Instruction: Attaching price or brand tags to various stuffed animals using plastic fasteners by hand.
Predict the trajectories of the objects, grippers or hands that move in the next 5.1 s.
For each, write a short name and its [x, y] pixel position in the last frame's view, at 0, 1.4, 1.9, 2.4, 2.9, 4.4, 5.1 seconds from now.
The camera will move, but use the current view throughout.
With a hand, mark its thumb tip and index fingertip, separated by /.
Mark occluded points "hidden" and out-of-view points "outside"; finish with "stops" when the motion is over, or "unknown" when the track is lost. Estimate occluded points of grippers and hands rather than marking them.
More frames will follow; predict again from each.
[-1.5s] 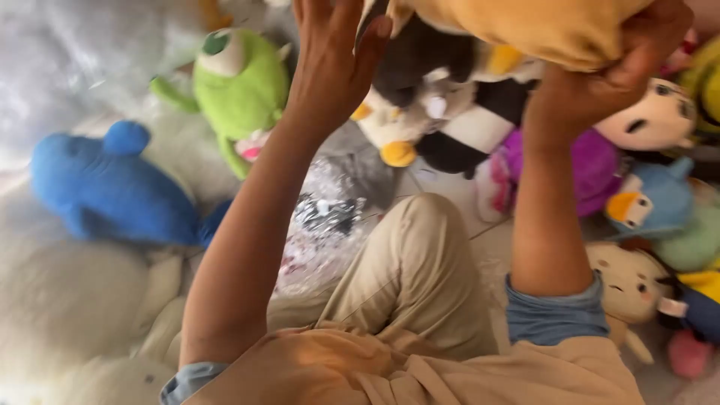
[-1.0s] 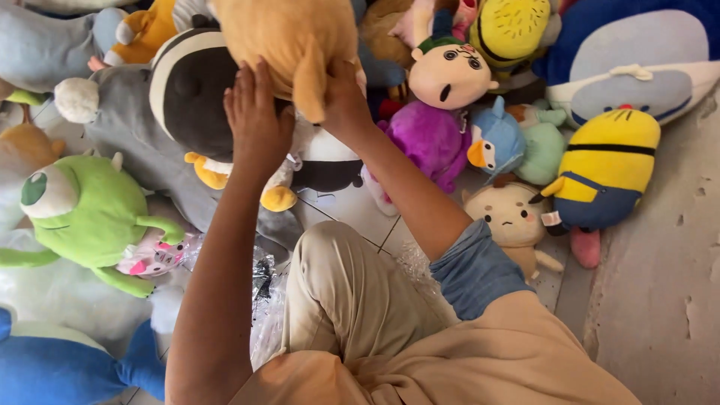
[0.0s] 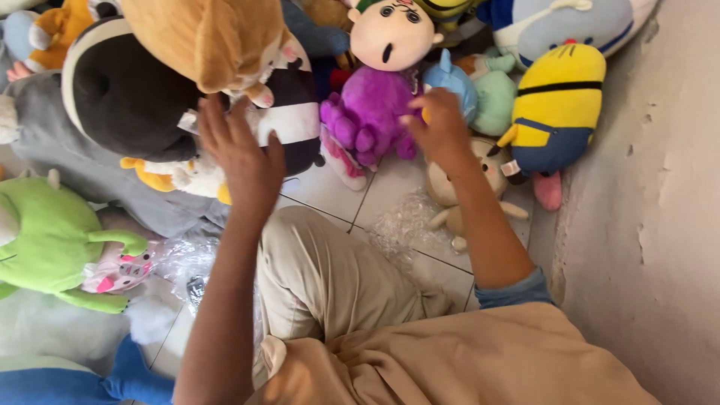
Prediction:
yellow and blue Minion plush: [556, 110] [181, 352] [194, 366] [183, 392] [193, 399] outside outside
left hand: [278, 138]/[249, 101] [192, 356]/[200, 343] [195, 388]/[200, 377] [200, 398]/[210, 374] outside/[201, 387] [205, 394]/[198, 393] [201, 396]/[206, 396]
right hand: [399, 120]/[410, 108] [244, 369]/[239, 313] [241, 354]/[227, 322] [240, 385]/[218, 399] [230, 360]/[221, 354] [196, 396]/[196, 388] [285, 297]/[291, 289]

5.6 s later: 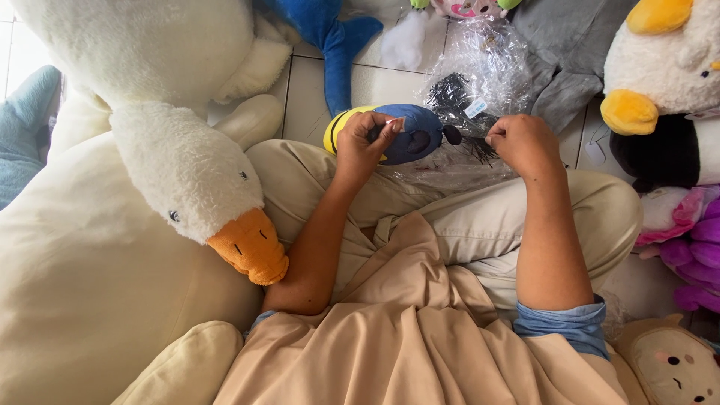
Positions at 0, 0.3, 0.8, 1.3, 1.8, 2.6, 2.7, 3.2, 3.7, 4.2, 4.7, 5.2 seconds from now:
yellow and blue Minion plush: [386, 133] [385, 116] [373, 95] [398, 69] [397, 83] stops
clear plastic bag of tags: [433, 174] [433, 174] [416, 154] [434, 142] [429, 152] [422, 150] [423, 150] [423, 146] [415, 146] [412, 146] [422, 160] [422, 160]
left hand: [399, 125]/[395, 126] [352, 103]/[355, 103] [397, 89]/[394, 76] [393, 100]/[367, 60] [387, 129]/[385, 125] [409, 153]/[403, 141] [408, 154]/[403, 140] [403, 158]/[413, 158] [391, 145]/[397, 139] [374, 132]/[378, 119] [404, 138]/[402, 137] [430, 150]/[429, 137]
right hand: [495, 140]/[492, 142] [497, 150]/[492, 151] [415, 188]/[420, 157] [466, 104]/[478, 122] [438, 126]/[453, 123] [427, 158]/[430, 159] [427, 160]/[428, 146] [433, 148]/[436, 141] [423, 148]/[425, 139] [422, 143]/[422, 142] [453, 145]/[447, 143] [437, 139]/[434, 137]

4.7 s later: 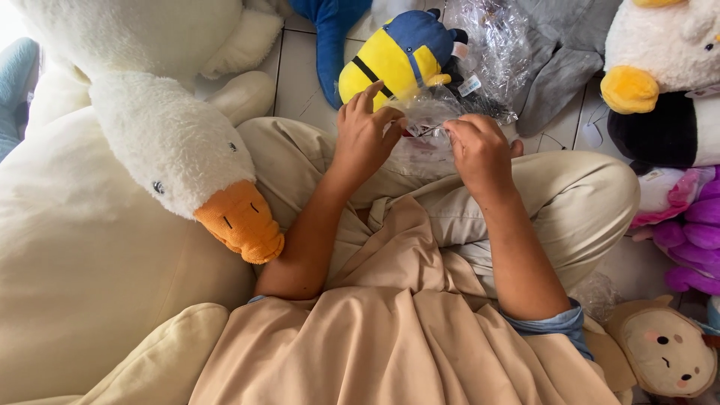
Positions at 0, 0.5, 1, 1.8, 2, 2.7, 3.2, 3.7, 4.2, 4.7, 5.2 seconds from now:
white oval tag with pink print: [448, 127] [438, 121] [445, 113] [476, 100] [478, 100] [466, 102] [438, 114] [421, 116] [398, 121] stops
white oval tag with pink print: hidden hidden [411, 122] [402, 100] [419, 105] hidden hidden [420, 139] stops
left hand: [402, 120]/[400, 119] [429, 132]/[429, 119] [417, 117]/[413, 121] [401, 97]/[401, 86] [413, 99]/[412, 89] [380, 142]/[383, 139] [430, 127]/[430, 103] [412, 124]/[412, 108] [395, 125]/[390, 121] [386, 130]/[382, 128] [386, 130]/[383, 127]
right hand: [452, 129]/[446, 126] [438, 120]/[435, 118] [456, 108]/[455, 109] [492, 99]/[488, 91] [494, 100]/[491, 92] [473, 113]/[479, 90] [442, 127]/[451, 108] [427, 131]/[436, 114] [496, 108]/[493, 97] [485, 135]/[483, 127] [496, 123]/[491, 124]

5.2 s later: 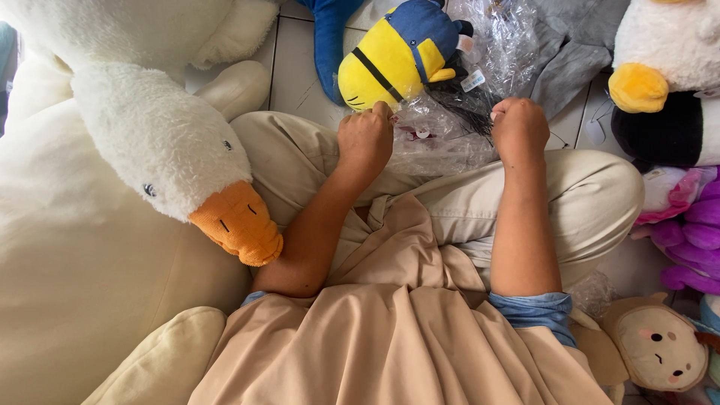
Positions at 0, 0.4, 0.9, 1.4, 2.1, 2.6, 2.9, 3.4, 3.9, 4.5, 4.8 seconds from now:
white oval tag with pink print: [395, 116] [395, 115] [409, 111] [410, 111] hidden hidden hidden hidden [457, 127] [450, 108] [446, 109]
thin black plastic fastener: hidden [489, 118] [485, 116] [473, 119] [508, 125] [522, 116] [506, 120] [491, 127] [513, 120] [459, 109] [454, 107]
left hand: [387, 123]/[384, 120] [389, 122]/[387, 118] [403, 117]/[404, 111] [400, 117]/[403, 109] [445, 130]/[442, 127] [447, 148]/[453, 139] [444, 150]/[451, 138] [444, 152]/[450, 141] [456, 134]/[453, 127] [448, 116]/[447, 108] [443, 114]/[446, 104]
right hand: [500, 116]/[495, 116] [497, 117]/[489, 119] [485, 97]/[488, 89] [479, 100]/[473, 97] [540, 82]/[540, 77] [550, 76]/[552, 70] [515, 87]/[514, 79] [519, 90]/[514, 87] [546, 78]/[545, 65] [455, 105]/[458, 101] [455, 105]/[456, 103]

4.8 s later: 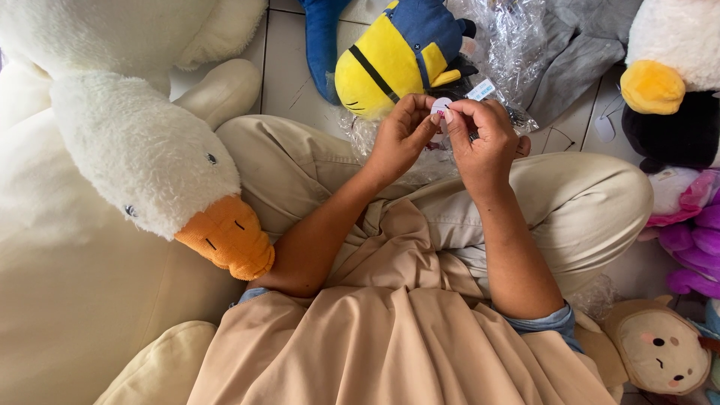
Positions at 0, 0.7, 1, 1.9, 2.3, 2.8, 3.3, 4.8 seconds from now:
white oval tag with pink print: [441, 111] [442, 117] [442, 121] [441, 123] [440, 123] [439, 117] [439, 118] [444, 128]
left hand: [438, 116]/[441, 106] [438, 114]/[439, 115] [440, 119]/[436, 117] [444, 123]/[433, 119] [442, 122]/[431, 120] [436, 113]/[434, 113] [438, 116]/[435, 116] [437, 119]/[441, 115]
right hand: [450, 108]/[451, 106] [452, 115]/[454, 115] [452, 117]/[453, 120] [446, 120]/[448, 122] [445, 120]/[445, 122] [447, 117]/[450, 114] [446, 119]/[447, 120] [443, 119]/[466, 93]

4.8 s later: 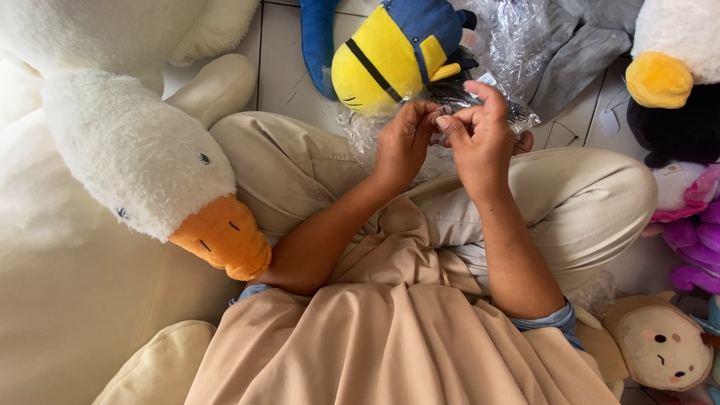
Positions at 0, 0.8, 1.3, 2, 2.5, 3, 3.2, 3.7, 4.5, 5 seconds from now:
yellow and blue Minion plush: [396, 52] [396, 52] [396, 52] [396, 41] [378, 45] [400, 86] [379, 127] [385, 119] stops
white oval tag with pink print: [442, 124] [444, 142] [448, 130] hidden hidden hidden hidden hidden hidden hidden
thin black plastic fastener: [440, 115] [437, 122] [433, 112] [487, 81] [508, 78] [510, 94] [487, 103] [433, 115] [423, 113] [419, 115]
left hand: [436, 115]/[439, 111] [431, 118]/[431, 130] [420, 97]/[425, 110] [452, 66]/[446, 46] [445, 28]/[447, 18] [381, 51]/[384, 38] [390, 101]/[392, 76] [399, 108]/[393, 81] [403, 111]/[404, 99] [405, 113]/[402, 109]
right hand: [442, 115]/[464, 88] [438, 130]/[441, 123] [442, 120]/[444, 114] [492, 95]/[493, 89] [509, 86]/[508, 79] [511, 97]/[510, 91] [494, 104]/[491, 104] [440, 118]/[436, 118] [432, 117]/[434, 119] [430, 119]/[432, 122]

